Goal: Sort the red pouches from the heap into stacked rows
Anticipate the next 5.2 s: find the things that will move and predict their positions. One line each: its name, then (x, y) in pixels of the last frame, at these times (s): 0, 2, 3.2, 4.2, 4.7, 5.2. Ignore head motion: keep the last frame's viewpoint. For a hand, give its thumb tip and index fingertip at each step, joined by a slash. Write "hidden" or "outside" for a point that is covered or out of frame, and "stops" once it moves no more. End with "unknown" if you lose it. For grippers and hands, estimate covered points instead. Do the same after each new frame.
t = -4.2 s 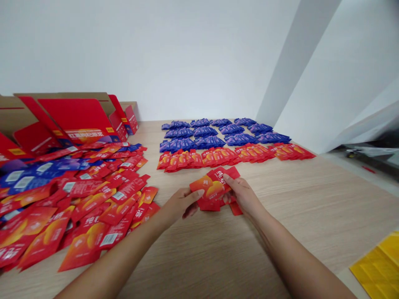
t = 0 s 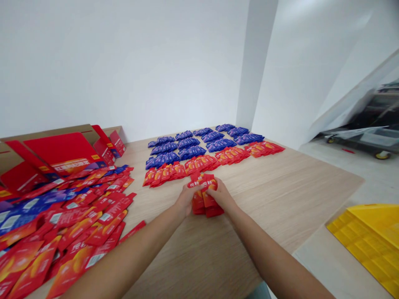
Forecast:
stack of red pouches: (204, 196) (196, 193) (290, 158) (286, 166) (285, 164) (287, 162)
right hand: (207, 190)/(210, 176) (189, 208)/(194, 186) (295, 165)/(288, 149) (293, 157)/(288, 154) (293, 157)/(291, 153) (306, 155)/(303, 152)

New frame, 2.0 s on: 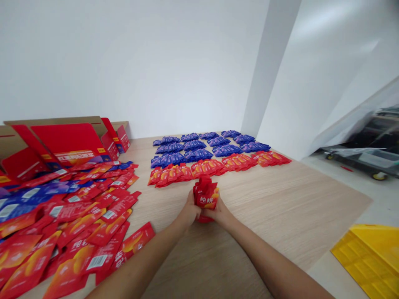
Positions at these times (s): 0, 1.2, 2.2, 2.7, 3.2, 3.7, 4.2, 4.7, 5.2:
stack of red pouches: (205, 198) (299, 171) (294, 178) (292, 176) (294, 175) (299, 177) stops
red pouch: (136, 243) (136, 243) (136, 243) (136, 243) (136, 243) (136, 243) (136, 243) (140, 243) (180, 219)
right hand: (200, 213)/(204, 190) (305, 178)/(297, 161) (301, 170)/(296, 167) (301, 171)/(298, 166) (315, 169)/(311, 167) (308, 179)/(302, 173) (210, 217)/(200, 214) (177, 224)/(170, 220) (182, 215)/(180, 205)

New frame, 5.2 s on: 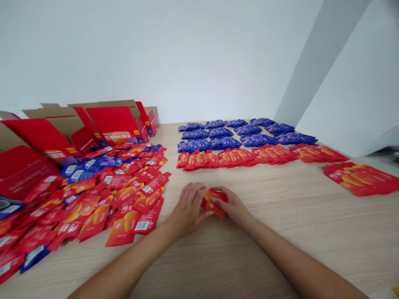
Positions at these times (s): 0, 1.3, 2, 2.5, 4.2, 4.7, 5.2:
red pouch: (214, 203) (213, 191) (218, 200) (218, 200) hidden hidden hidden
red pouch: hidden hidden (154, 180) (215, 219) (215, 195) stops
red pouch: hidden hidden hidden (151, 197) (150, 193) (188, 195) (217, 199)
left hand: (208, 209)/(209, 191) (203, 194)/(201, 205) (160, 177)/(160, 179) (218, 205)/(216, 215) (162, 188)/(157, 189) (195, 179)/(193, 193) (210, 191)/(217, 208)
right hand: (211, 199)/(209, 189) (212, 197)/(211, 194) (225, 190)/(222, 186) (217, 191)/(217, 198) (224, 193)/(234, 206) (214, 199)/(209, 195) (222, 186)/(220, 191)

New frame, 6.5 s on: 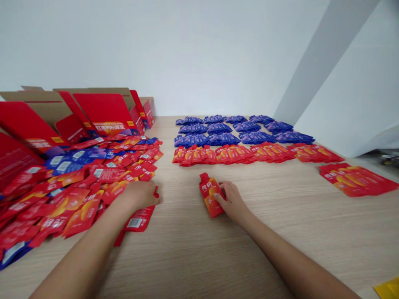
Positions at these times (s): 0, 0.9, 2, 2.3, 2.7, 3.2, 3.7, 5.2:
red pouch: (161, 205) (191, 199) (196, 211) (196, 211) (196, 211) (196, 211) (196, 211) hidden
red pouch: hidden hidden hidden hidden (131, 186) (159, 178) (209, 196) (209, 197)
right hand: (216, 193)/(216, 191) (201, 217)/(198, 209) (209, 200)/(217, 212) (217, 190)/(221, 200) (213, 196)/(217, 206) (208, 205)/(208, 206) (206, 201)/(202, 200) (214, 195)/(218, 205)

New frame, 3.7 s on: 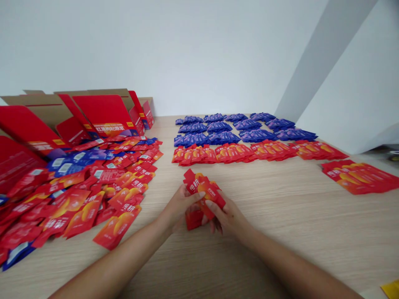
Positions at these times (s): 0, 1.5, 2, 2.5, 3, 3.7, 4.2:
red pouch: hidden (170, 178) (207, 185) (207, 186) (208, 196) (208, 193) hidden
red pouch: hidden hidden (139, 182) (139, 182) (143, 180) (180, 181) (202, 185)
left hand: (207, 191)/(201, 186) (171, 171)/(159, 175) (217, 206)/(211, 216) (205, 194)/(190, 210) (148, 183)/(143, 178) (181, 174)/(171, 178) (214, 205)/(204, 217)
right hand: (205, 201)/(201, 200) (213, 195)/(217, 204) (211, 194)/(217, 216) (211, 194)/(217, 208) (213, 195)/(216, 202) (204, 207)/(201, 202) (209, 201)/(216, 220)

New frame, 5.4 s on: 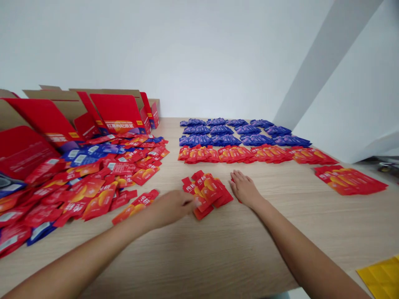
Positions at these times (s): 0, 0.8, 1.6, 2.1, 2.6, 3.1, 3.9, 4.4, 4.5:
red pouch: hidden (240, 185) (250, 180) (250, 180) (250, 180) (250, 180) hidden hidden hidden
red pouch: (135, 208) (155, 199) (230, 204) (229, 207) (229, 181) (231, 175) (242, 183) (228, 177) (216, 186)
fanned bunch of red pouches: (206, 194) (206, 194) (206, 194) (206, 194) (206, 194) (206, 194) (206, 194) (218, 191) (214, 190)
left hand: (196, 202)/(186, 215) (166, 186)/(159, 184) (235, 192)/(227, 192) (231, 187)/(225, 196) (228, 181)/(223, 188) (233, 186)/(221, 197) (193, 192)/(184, 202) (200, 186)/(197, 190) (207, 182)/(203, 187)
right hand: (231, 182)/(230, 175) (234, 173)/(233, 164) (230, 180)/(230, 191) (231, 178)/(233, 193) (230, 180)/(230, 191) (229, 180)/(228, 179) (238, 185)/(245, 179) (221, 177)/(222, 169) (213, 184)/(219, 174)

